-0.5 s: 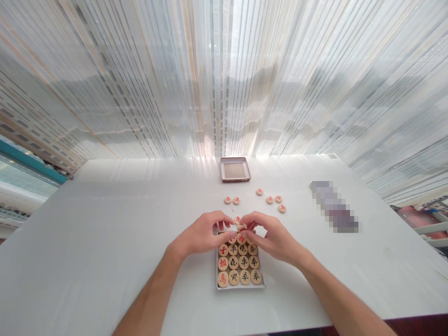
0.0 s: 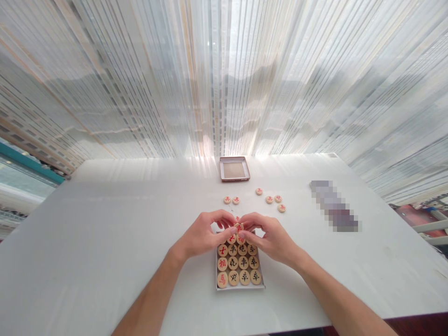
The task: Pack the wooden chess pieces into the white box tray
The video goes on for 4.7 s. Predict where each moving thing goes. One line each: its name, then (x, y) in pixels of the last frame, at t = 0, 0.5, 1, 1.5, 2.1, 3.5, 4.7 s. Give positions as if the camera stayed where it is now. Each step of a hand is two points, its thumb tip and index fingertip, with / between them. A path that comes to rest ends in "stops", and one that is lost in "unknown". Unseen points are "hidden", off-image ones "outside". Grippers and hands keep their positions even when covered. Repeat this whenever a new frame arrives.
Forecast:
round wooden chess piece with red character: (238, 227) (237, 228) (241, 251) (236, 262) (235, 259) (232, 250) (232, 249)
round wooden chess piece with red character: (266, 220) (266, 220) (266, 220) (266, 220) (266, 220) (266, 220) (250, 217)
left hand: (237, 230)/(238, 227) (234, 225)/(235, 228) (232, 229)/(233, 229) (233, 232)/(234, 230) (233, 232)/(234, 229) (235, 246)/(234, 230) (234, 235)/(235, 229)
right hand: (241, 233)/(239, 227) (243, 233)/(241, 233) (243, 256)/(239, 258) (235, 268)/(243, 268) (239, 261)/(250, 267) (266, 217)/(266, 212) (252, 223)/(244, 213)

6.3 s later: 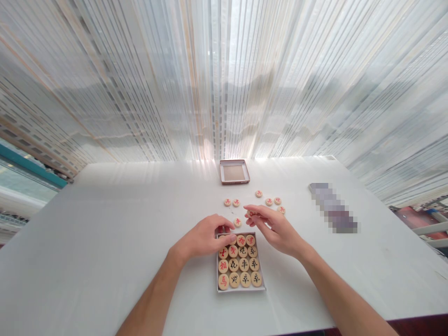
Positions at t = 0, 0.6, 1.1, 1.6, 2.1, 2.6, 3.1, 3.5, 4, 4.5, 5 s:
right hand: (255, 219)/(245, 209) (254, 218)/(247, 207) (256, 216)/(252, 207) (255, 220)/(254, 211) (254, 222)/(255, 214) (254, 218)/(254, 216) (255, 217)/(248, 208) (255, 218)/(248, 210) (255, 216)/(250, 213) (255, 220)/(250, 221) (256, 218)/(247, 216)

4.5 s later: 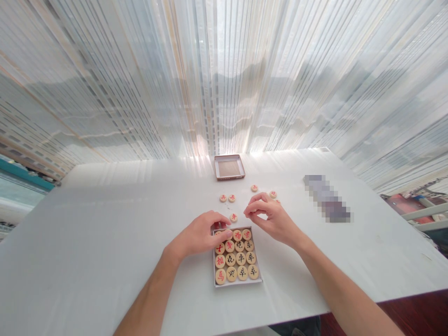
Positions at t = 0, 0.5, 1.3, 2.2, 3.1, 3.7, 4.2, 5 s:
round wooden chess piece with red character: (250, 212) (251, 212) (249, 213) (249, 216) (239, 247) stops
right hand: (249, 214)/(244, 216) (251, 213)/(242, 211) (250, 217)/(241, 216) (249, 217)/(246, 218) (242, 254)/(244, 255) (243, 247)/(253, 249) (243, 243)/(256, 243) (247, 223)/(259, 227)

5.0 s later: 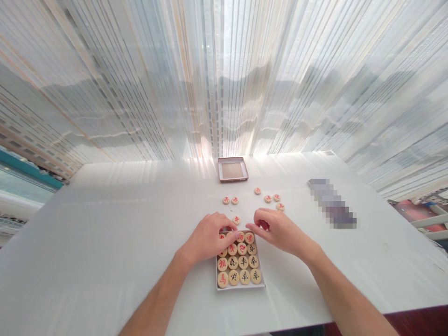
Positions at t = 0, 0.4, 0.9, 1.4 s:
left hand: (240, 234)/(238, 236) (240, 234)/(238, 236) (231, 222)/(230, 232) (231, 222)/(232, 230)
right hand: (250, 225)/(262, 231) (273, 195)/(270, 191) (293, 197)/(287, 198) (281, 209)/(283, 208)

